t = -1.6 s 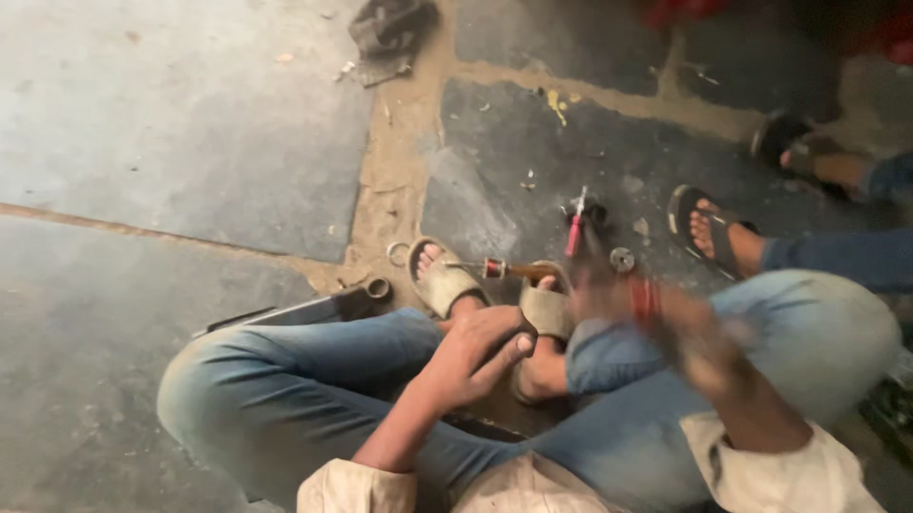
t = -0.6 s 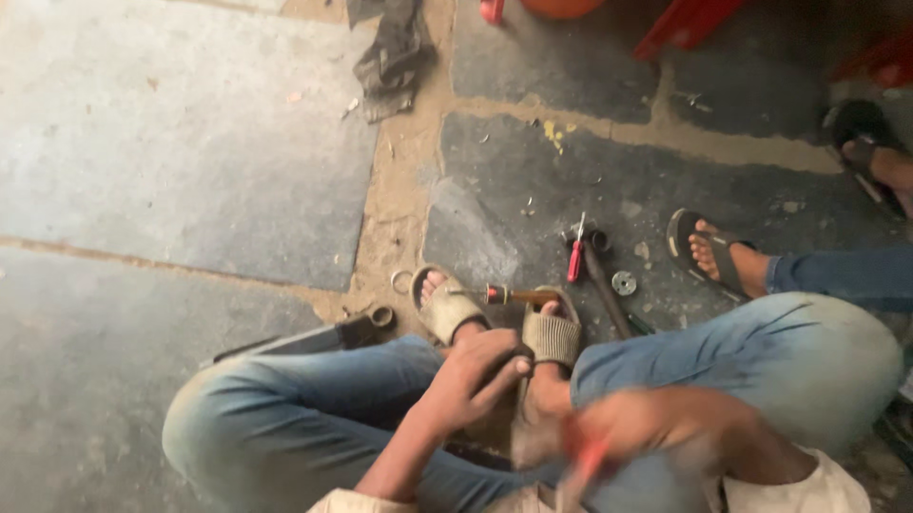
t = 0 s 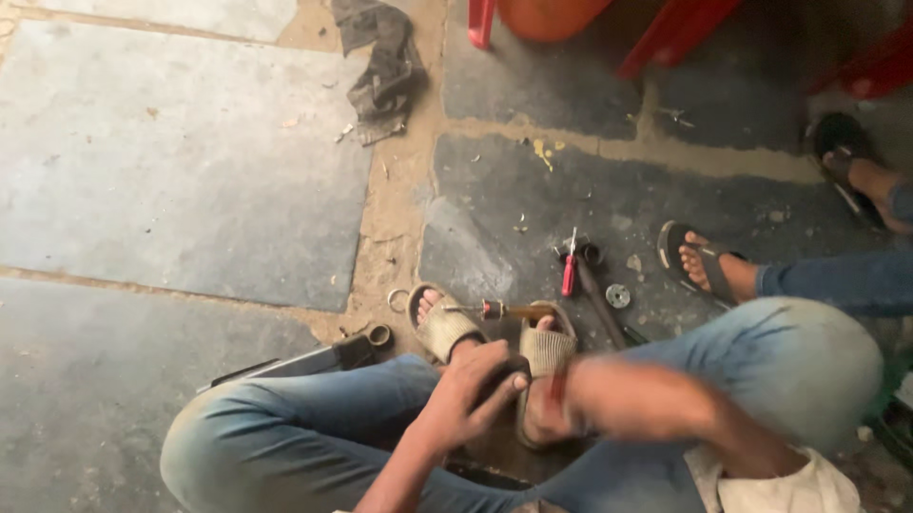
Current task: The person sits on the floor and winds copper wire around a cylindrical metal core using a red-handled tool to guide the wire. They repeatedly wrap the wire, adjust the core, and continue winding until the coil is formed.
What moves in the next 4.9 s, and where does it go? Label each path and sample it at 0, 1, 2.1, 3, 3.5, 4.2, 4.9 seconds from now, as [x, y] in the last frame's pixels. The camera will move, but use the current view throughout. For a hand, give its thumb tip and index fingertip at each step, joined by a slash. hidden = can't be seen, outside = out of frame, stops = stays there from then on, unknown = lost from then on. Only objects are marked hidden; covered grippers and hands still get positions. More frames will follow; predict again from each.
copper wire bundle: [558, 389] [566, 316] [536, 403] [590, 297] [575, 319] [635, 385] [566, 473]
left hand: [522, 385]/[519, 369] [528, 391]/[524, 374] [508, 370]/[502, 361] [518, 387]/[518, 376] [522, 392]/[520, 378] [526, 400]/[522, 383] [512, 378]/[505, 357]
right hand: [584, 411]/[556, 398] [579, 367]/[544, 345] [565, 436]/[521, 425] [587, 347]/[573, 320] [571, 369]/[551, 351] [594, 449]/[567, 434] [651, 498]/[594, 494]

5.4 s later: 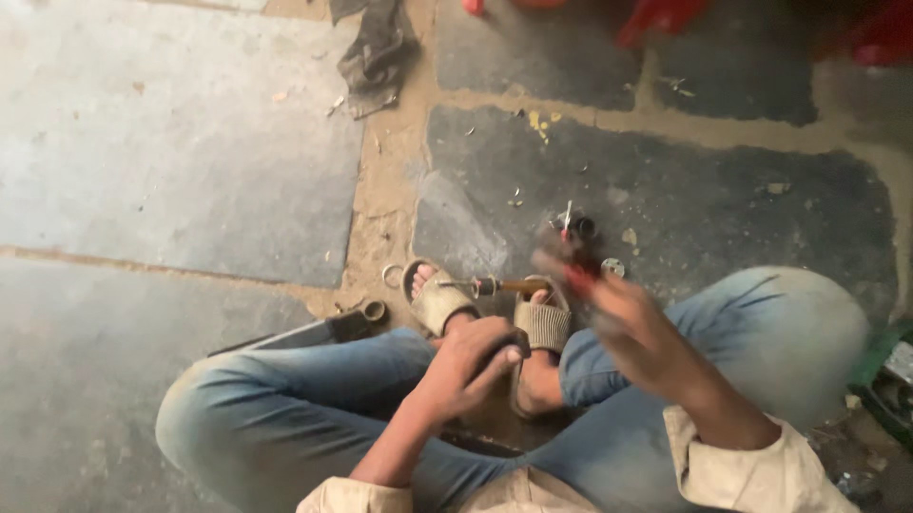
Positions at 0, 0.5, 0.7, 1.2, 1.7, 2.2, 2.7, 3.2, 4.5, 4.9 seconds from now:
copper wire bundle: [581, 276] [543, 329] [597, 321] [575, 270] [532, 412] [581, 302] [545, 319] [592, 274] [542, 336] [535, 366]
left hand: [512, 356]/[512, 341] [509, 352]/[502, 338] [508, 355]/[509, 343] [502, 345]/[493, 336] [496, 350]/[490, 325] [502, 354]/[504, 337] [493, 339]/[503, 312] [451, 317]/[453, 316] [520, 355]/[511, 287] [525, 382]/[530, 344]
right hand: [575, 317]/[551, 311] [563, 340]/[533, 316] [560, 366]/[527, 356] [562, 323]/[556, 303] [563, 428]/[521, 430] [587, 282]/[541, 284] [588, 322]/[513, 327] [590, 296]/[558, 288] [552, 347]/[535, 352] [541, 400]/[537, 398]

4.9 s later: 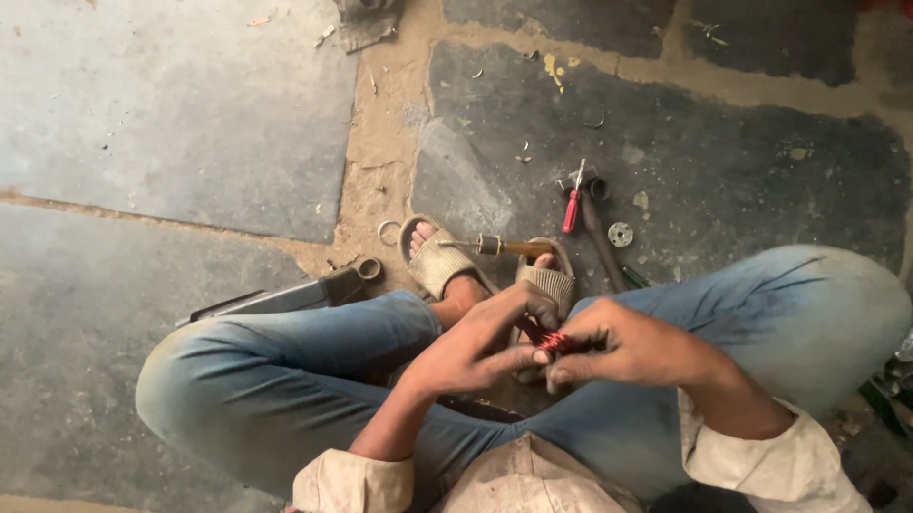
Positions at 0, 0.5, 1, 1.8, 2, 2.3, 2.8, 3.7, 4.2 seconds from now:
copper wire bundle: [551, 341] [523, 289] [523, 290] hidden hidden hidden [534, 333] [536, 330] hidden
left hand: [540, 358]/[547, 318] [514, 292]/[518, 268] [523, 297]/[514, 282] [526, 374]/[560, 327] [509, 384]/[545, 352] [501, 384]/[508, 368] [516, 343]/[505, 335] [495, 344]/[510, 320] [506, 307]/[509, 312]
right hand: [556, 377]/[550, 374] [522, 333]/[526, 280] [523, 320]/[508, 284] [526, 378]/[559, 392] [538, 403]/[553, 417] [529, 412]/[559, 414] [527, 358]/[534, 331] [532, 354]/[537, 366] [525, 325]/[538, 304]

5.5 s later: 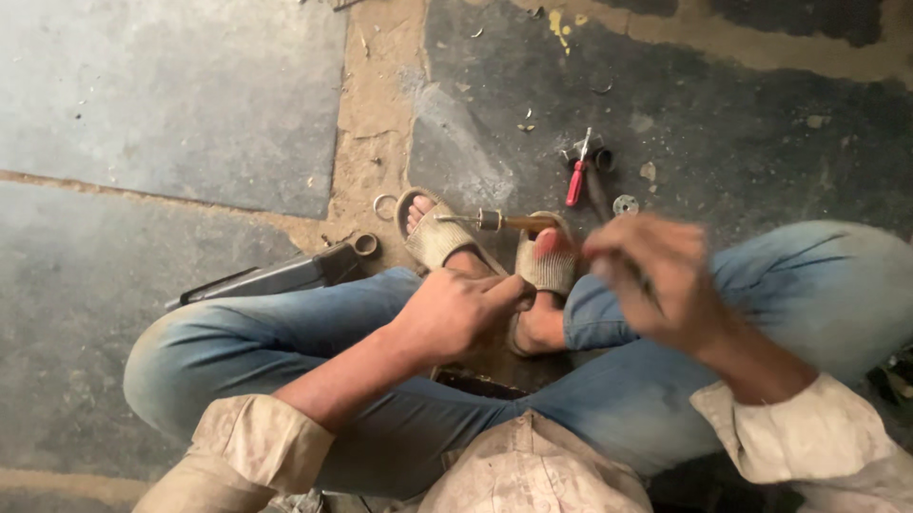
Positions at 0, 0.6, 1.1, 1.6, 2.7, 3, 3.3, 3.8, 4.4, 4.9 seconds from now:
copper wire bundle: [552, 245] [543, 262] [511, 374] [501, 384] [502, 348] [543, 271] [523, 242] [500, 357] [509, 289] [527, 284]
left hand: [500, 312]/[507, 290] [501, 319]/[503, 305] [491, 313]/[498, 291] [498, 320]/[505, 299] [498, 323]/[508, 301] [498, 331]/[502, 312] [496, 326]/[498, 305] [501, 329]/[508, 311] [503, 307]/[506, 280] [515, 307]/[520, 287]
right hand: [584, 255]/[585, 250] [568, 287]/[558, 279] [551, 389]/[533, 372] [551, 381]/[551, 366] [553, 352]/[538, 347] [581, 305]/[557, 297] [566, 272]/[565, 259] [550, 355]/[538, 348] [552, 290]/[537, 263] [571, 276]/[548, 270]

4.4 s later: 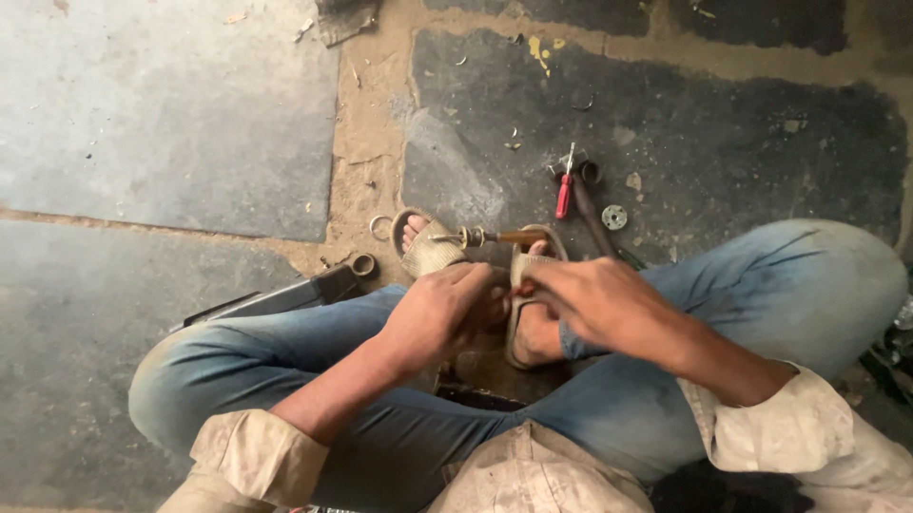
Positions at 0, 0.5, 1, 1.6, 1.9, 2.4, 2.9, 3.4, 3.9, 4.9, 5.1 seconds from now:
copper wire bundle: [502, 295] [520, 288] [554, 221] [565, 217] [573, 195] [555, 231] [538, 246] [544, 296] [539, 238] [534, 248] [532, 304]
left hand: [497, 312]/[498, 285] [509, 312]/[513, 292] [492, 248]/[490, 217] [546, 224]/[554, 214] [552, 268]/[565, 243] [531, 304]/[530, 289] [515, 302]/[524, 285] [503, 296]/[514, 276] [505, 287]/[515, 275] [518, 289]/[506, 277] [504, 297]/[497, 282]
right hand: [546, 294]/[530, 269] [562, 278]/[540, 274] [583, 230]/[558, 239] [604, 226]/[587, 229] [605, 209]/[596, 206] [576, 250]/[570, 233] [562, 255]/[562, 232] [553, 286]/[545, 259] [570, 252]/[575, 222] [560, 261]/[568, 240] [544, 304]/[538, 282]

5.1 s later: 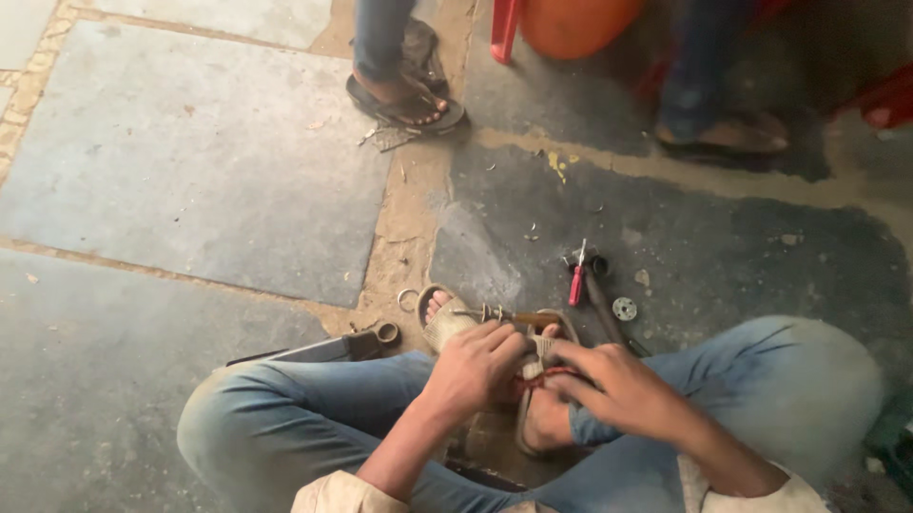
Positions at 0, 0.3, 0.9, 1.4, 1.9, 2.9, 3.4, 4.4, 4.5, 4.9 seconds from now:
copper wire bundle: [542, 378] [532, 333] [520, 327] [500, 328] [534, 321] hidden hidden hidden hidden hidden
amber-handled screwdriver: [528, 318] [528, 318] [528, 318] [528, 318] [538, 309] [559, 293] [587, 316] [661, 376] stops
cylindrical metal spool core: [492, 313] [492, 313] [492, 313] [492, 313] [492, 313] [519, 298] [555, 354] [562, 363] stops
left hand: [517, 370]/[511, 354] [524, 346]/[537, 344] [519, 340]/[525, 346] [513, 337]/[518, 352] [517, 334]/[523, 334] [518, 307]/[510, 293] [540, 366]/[544, 333] [545, 376]/[550, 347] stops
right hand: [553, 378]/[549, 357] [559, 343]/[561, 331] [538, 361]/[540, 332] [532, 382]/[531, 350] [563, 347]/[570, 333] [863, 375]/[899, 342] [551, 380]/[562, 334] [576, 389]/[567, 337] [569, 386]/[567, 339] [565, 382]/[568, 333]

